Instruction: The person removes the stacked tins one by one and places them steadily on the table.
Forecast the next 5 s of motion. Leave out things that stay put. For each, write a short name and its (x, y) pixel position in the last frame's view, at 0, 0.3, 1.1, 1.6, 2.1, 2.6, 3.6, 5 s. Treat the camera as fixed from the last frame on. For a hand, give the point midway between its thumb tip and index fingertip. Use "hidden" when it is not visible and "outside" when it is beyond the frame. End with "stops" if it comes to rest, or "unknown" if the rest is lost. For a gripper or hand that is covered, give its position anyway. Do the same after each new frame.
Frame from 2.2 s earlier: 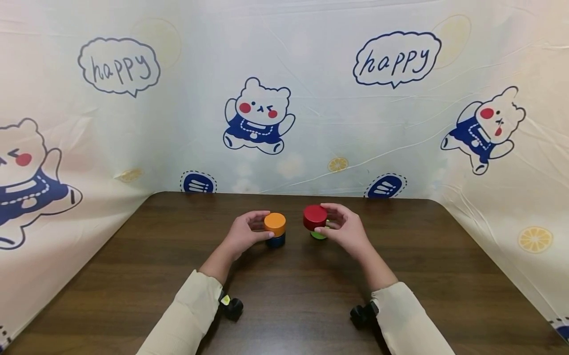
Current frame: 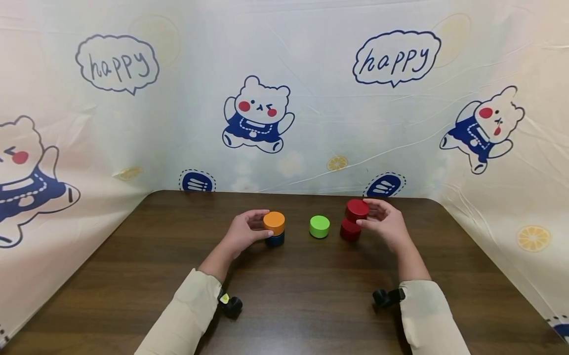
red round tin: (357, 210) (362, 210) (371, 213) (374, 218) (376, 224) (378, 229) stops
right hand: (353, 210) (358, 210) (368, 214) (370, 217) (373, 224) (375, 229) (376, 223) (368, 211)

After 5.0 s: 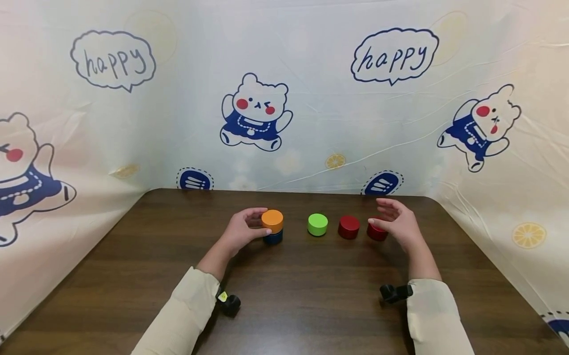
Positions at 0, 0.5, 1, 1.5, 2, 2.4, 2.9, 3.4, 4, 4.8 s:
right hand: (366, 209) (359, 208) (348, 207) (340, 206) (328, 209) (322, 212) (309, 216) (299, 217) (281, 215) (265, 221)

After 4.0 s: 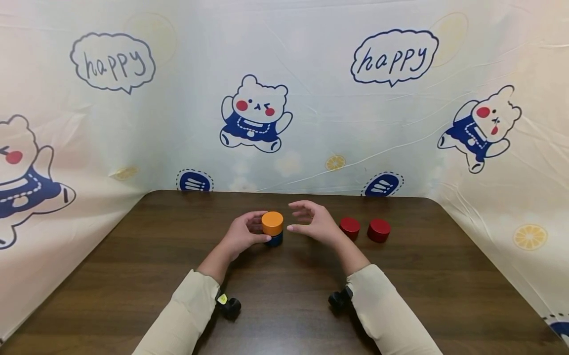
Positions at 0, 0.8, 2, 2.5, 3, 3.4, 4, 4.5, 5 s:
orange round tin: (272, 222) (273, 222) (297, 215) (308, 215) (311, 215) (317, 216) (323, 216) (328, 215) (338, 213)
right hand: (281, 217) (265, 223) (290, 216) (301, 215) (306, 215) (310, 217) (317, 217) (322, 217) (332, 214)

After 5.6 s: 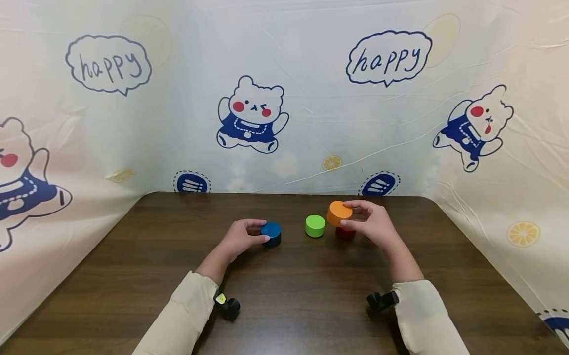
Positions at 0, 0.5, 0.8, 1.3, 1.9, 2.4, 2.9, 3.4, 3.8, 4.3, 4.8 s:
orange round tin: (340, 213) (347, 213) (352, 212) (358, 212) (367, 211) (373, 211) (379, 213) (382, 214) (385, 214) (388, 216) (392, 217)
right hand: (334, 213) (342, 213) (346, 213) (354, 213) (362, 210) (369, 211) (374, 212) (378, 213) (381, 213) (383, 215) (388, 216)

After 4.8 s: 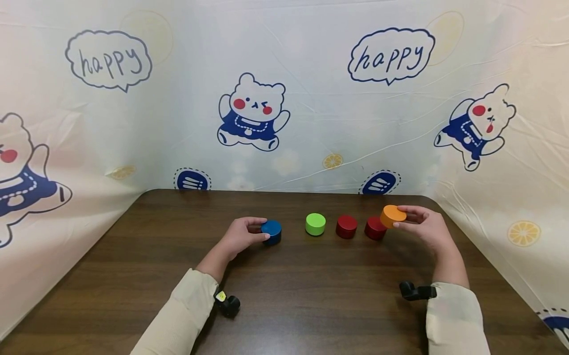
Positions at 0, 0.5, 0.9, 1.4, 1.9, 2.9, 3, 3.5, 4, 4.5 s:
orange round tin: (393, 216) (397, 218) (403, 221) (403, 225) (403, 228) stops
right hand: (389, 215) (392, 217) (398, 220) (398, 224) stops

